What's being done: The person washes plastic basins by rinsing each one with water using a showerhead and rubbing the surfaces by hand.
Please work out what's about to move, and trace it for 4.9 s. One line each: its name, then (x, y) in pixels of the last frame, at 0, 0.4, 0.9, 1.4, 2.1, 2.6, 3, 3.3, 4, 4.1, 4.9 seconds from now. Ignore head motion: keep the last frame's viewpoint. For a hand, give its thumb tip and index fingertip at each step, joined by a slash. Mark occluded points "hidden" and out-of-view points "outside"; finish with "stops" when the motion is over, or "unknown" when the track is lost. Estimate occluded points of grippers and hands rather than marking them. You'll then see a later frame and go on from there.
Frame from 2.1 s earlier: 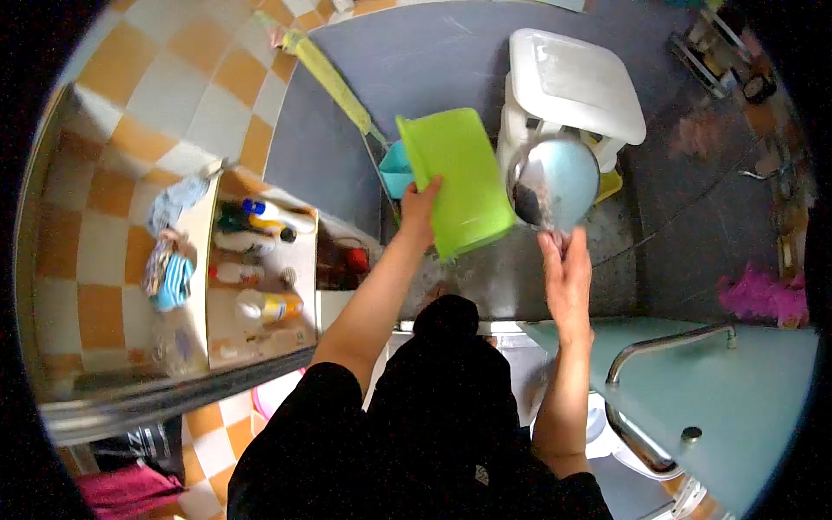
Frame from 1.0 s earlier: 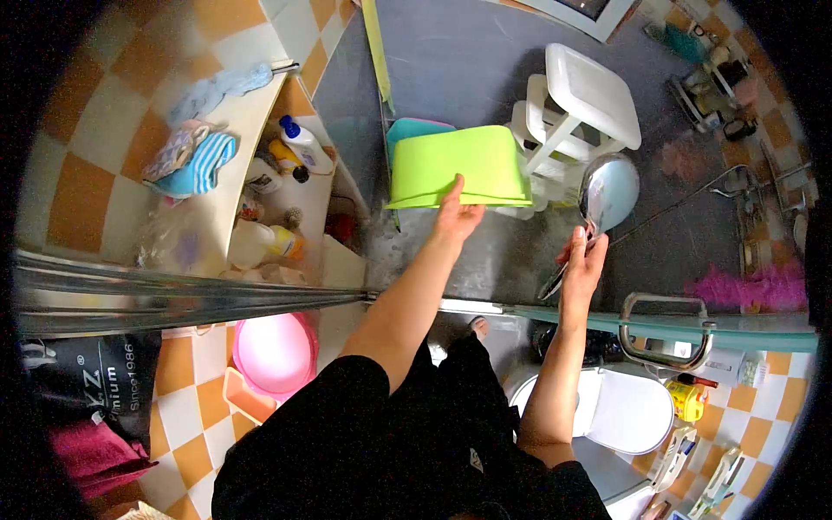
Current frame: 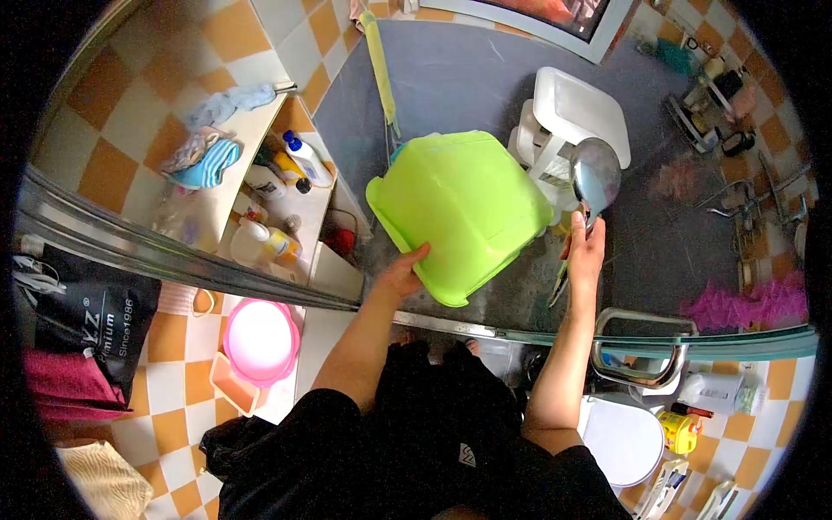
green plastic basin: (459, 213) (460, 216) (455, 208) (442, 193) (473, 213) (461, 198) (459, 183) (467, 183) (460, 175) stops
chrome handheld showerhead: (594, 177) (532, 110) (552, 145) (573, 189) (496, 138) (576, 143) (565, 136) (564, 128) (561, 147) (547, 149) (511, 185)
left hand: (426, 246)/(437, 238) (426, 246)/(438, 240) (416, 235)/(429, 235) (410, 216)/(422, 211) (472, 214)/(475, 206) (464, 195)/(456, 175) (432, 163)/(417, 165) (409, 150)/(406, 156) (395, 152)/(402, 172) (394, 162)/(409, 175) (430, 171)/(454, 175)
right hand: (577, 214)/(574, 217) (533, 158)/(535, 166) (548, 189)/(550, 195) (561, 225)/(563, 230) (499, 184)/(508, 190) (566, 177)/(566, 192) (556, 172)/(557, 187) (557, 163)/(558, 178) (553, 182)/(553, 195) (538, 188)/(539, 200) (506, 228)/(512, 230)

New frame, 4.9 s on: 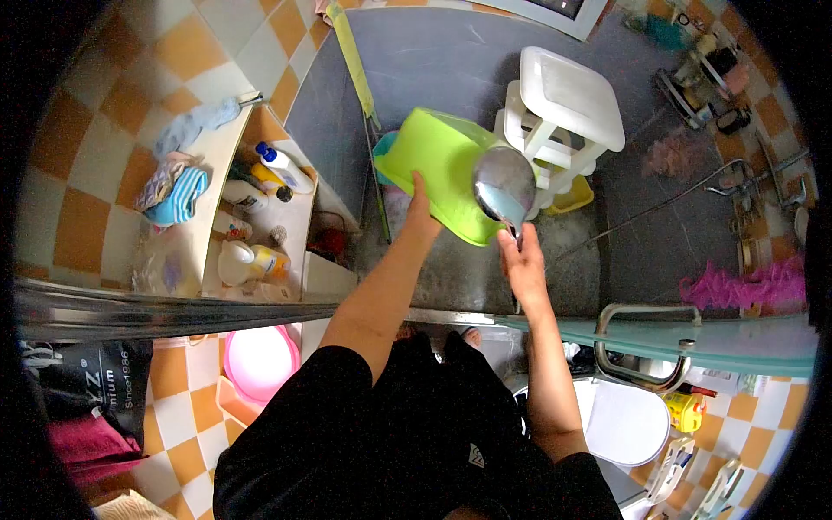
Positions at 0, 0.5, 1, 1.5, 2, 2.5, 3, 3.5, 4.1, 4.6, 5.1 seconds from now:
green plastic basin: (445, 173) (451, 157) (453, 171) (468, 196) (457, 191) (452, 183) (470, 222) (482, 229) (465, 221) (474, 232) (442, 212)
chrome handheld showerhead: (504, 186) (602, 195) (611, 145) (578, 90) (512, 130) (555, 162) (591, 151) (536, 125) (546, 150) (475, 157) (495, 202)
left hand: (415, 171)/(441, 172) (390, 187)/(425, 177) (385, 200)/(422, 194) (379, 186)/(407, 193) (426, 172)/(430, 183) (450, 236)/(453, 231) (432, 280)/(437, 275) (443, 286)/(448, 282) (432, 277)/(435, 274) (439, 282)/(446, 277) (444, 240)/(444, 233)
right hand: (502, 233)/(508, 234) (580, 227)/(573, 235) (603, 183)/(588, 189) (581, 124)/(577, 139) (519, 181)/(519, 183) (555, 206)/(560, 208) (579, 185)/(581, 190) (546, 161)/(560, 157) (552, 190)/(565, 184) (490, 197)/(500, 195) (498, 237)/(510, 235)

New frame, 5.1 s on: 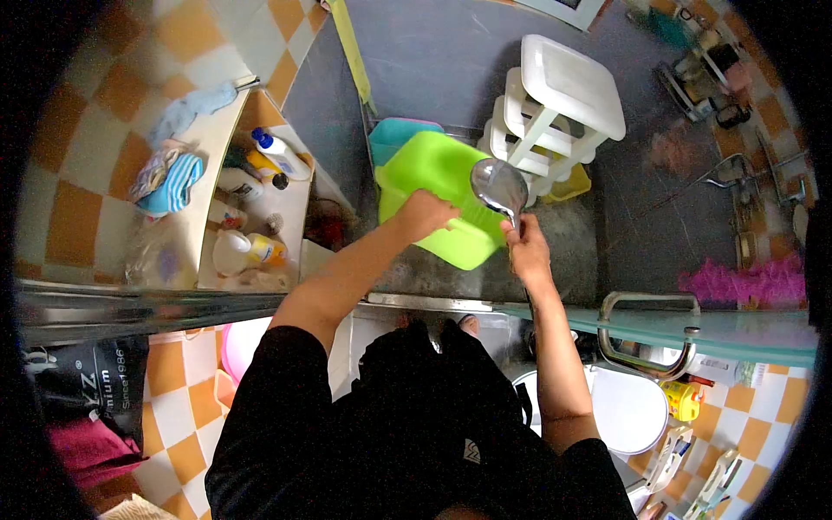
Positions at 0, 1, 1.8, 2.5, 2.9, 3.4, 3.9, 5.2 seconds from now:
green plastic basin: (445, 198) (461, 231) (460, 186) (406, 130) (426, 199) (452, 206) (484, 207) (472, 156)
chrome handheld showerhead: (499, 187) (518, 187) (589, 195) (593, 184) (501, 111) (575, 97) (558, 72) (481, 152)
left hand: (446, 226)/(446, 219) (479, 225)/(479, 210) (418, 153)/(398, 143) (453, 182)/(460, 192) (479, 235)/(495, 240) (495, 283)/(509, 300) (504, 288)/(520, 306) (484, 234)/(500, 248)
right hand: (503, 222)/(514, 221) (519, 222)/(527, 224) (576, 223)/(573, 233) (576, 219)/(569, 224) (517, 170)/(521, 166) (579, 151)/(583, 148) (568, 132)/(572, 129) (501, 204)/(498, 205)

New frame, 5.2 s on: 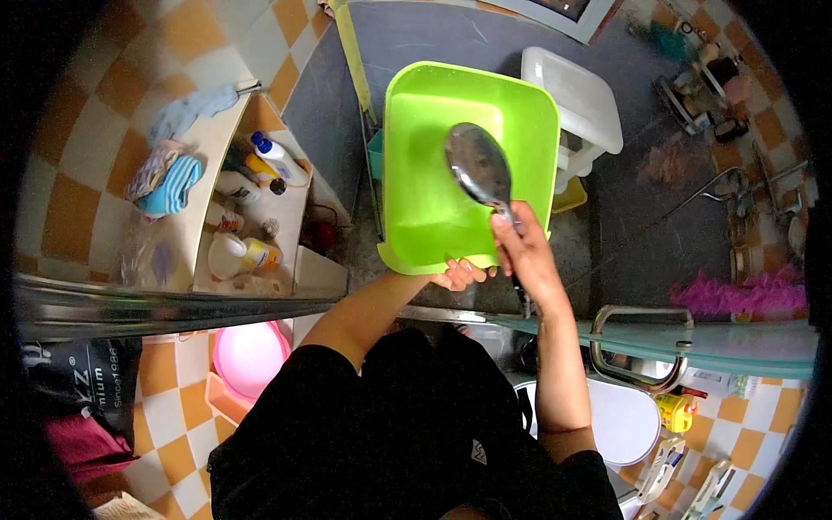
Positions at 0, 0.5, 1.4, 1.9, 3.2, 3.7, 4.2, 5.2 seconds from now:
green plastic basin: (469, 168) (446, 158) (442, 180) (457, 214) (433, 201) (420, 169) (416, 180) (306, 507)
chrome handheld showerhead: (478, 165) (566, 171) (561, 159) (473, 162) (588, 192) (587, 193) (595, 194) (529, 196)
left hand: (479, 246)/(494, 261) (450, 235)/(463, 252) (400, 174)/(394, 178) (481, 206)/(471, 197) (369, 190)/(373, 200) (357, 218)/(393, 203) (349, 213)/(378, 210) (376, 461)/(359, 448)
right hand: (496, 218)/(493, 219) (557, 215)/(561, 212) (557, 207)/(555, 206) (487, 212)/(502, 199) (571, 223)/(572, 224) (570, 223)/(569, 231) (569, 231)/(573, 230) (529, 231)/(526, 226)

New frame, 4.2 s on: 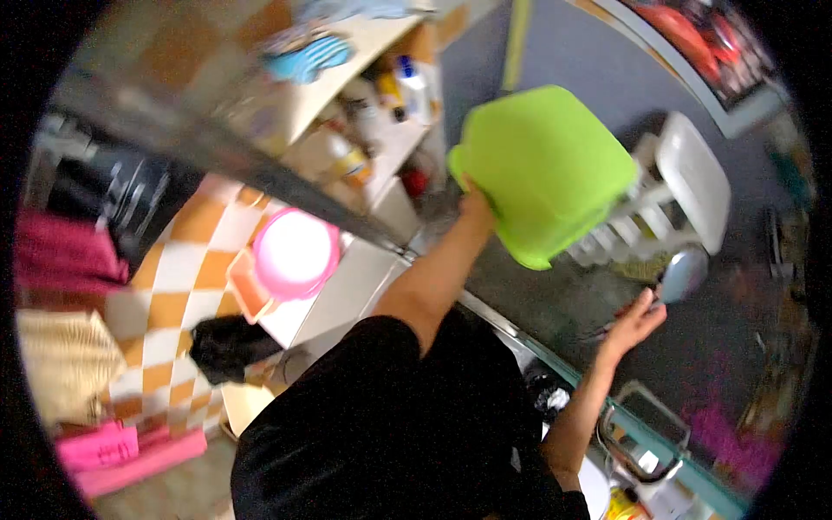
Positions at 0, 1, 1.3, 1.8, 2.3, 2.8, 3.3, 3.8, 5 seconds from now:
green plastic basin: (542, 174) (297, 424) (168, 517) (194, 462) (219, 443) (214, 430) (255, 431) hidden hidden
chrome handheld showerhead: (682, 276) (623, 246) (636, 249) (622, 264) (610, 272) (608, 285) (649, 265) (670, 295) (593, 282)
left hand: (462, 172)/(487, 184) (382, 409)/(375, 389) (252, 470)/(238, 457) (224, 440)/(220, 444) (249, 429)/(246, 428) (248, 427)/(233, 422) (341, 358)/(340, 344) (445, 253)/(443, 235) (543, 159)/(542, 156)
right hand: (646, 295)/(648, 297) (608, 277)/(606, 271) (612, 272)/(618, 279) (594, 290)/(606, 295) (578, 298)/(601, 305) (578, 313)/(587, 305) (616, 292)/(625, 291) (641, 309)/(645, 311) (592, 270)/(580, 280)

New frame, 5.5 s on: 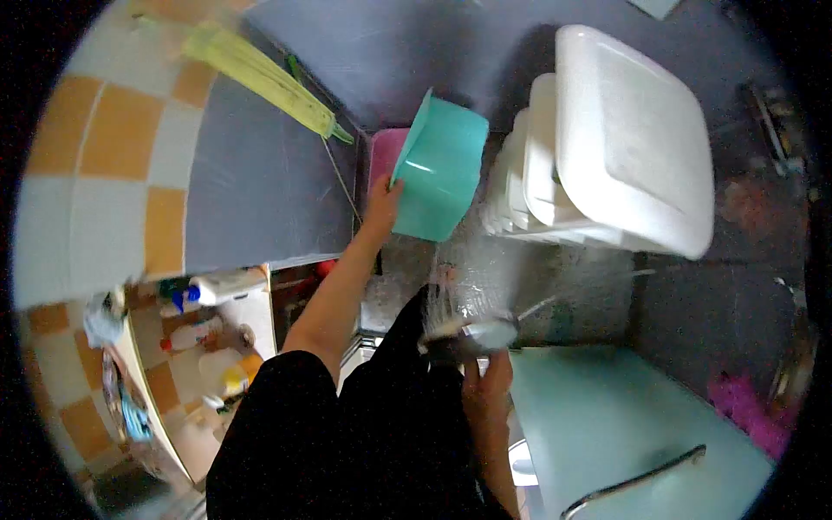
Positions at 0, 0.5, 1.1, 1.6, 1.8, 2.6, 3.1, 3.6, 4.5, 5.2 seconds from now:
chrome handheld showerhead: (469, 339) (385, 423) (519, 449) (471, 504) (528, 502) (506, 397) (506, 388) (465, 491) (499, 436) (576, 469)
teal plastic basin: (439, 168) (470, 269) (437, 286) (443, 311) (438, 309) (443, 355) (438, 357) (464, 347) (425, 345) (435, 344)
left hand: (400, 181)/(403, 179) (395, 298)/(407, 287) (357, 340)/(368, 333) (341, 354)/(361, 345) (337, 357)/(360, 347) (373, 403)/(396, 379) (363, 407)/(384, 380) (351, 393)/(381, 372) (342, 405)/(357, 391) (348, 412)/(363, 388)
right hand: (467, 352)/(476, 338) (421, 452)/(434, 448) (480, 470)/(485, 462) (439, 509)/(447, 499) (487, 507)/(491, 497) (458, 426)/(499, 412) (477, 418)/(497, 410) (444, 507)/(455, 489) (472, 458)/(486, 449) (521, 476)/(533, 463)

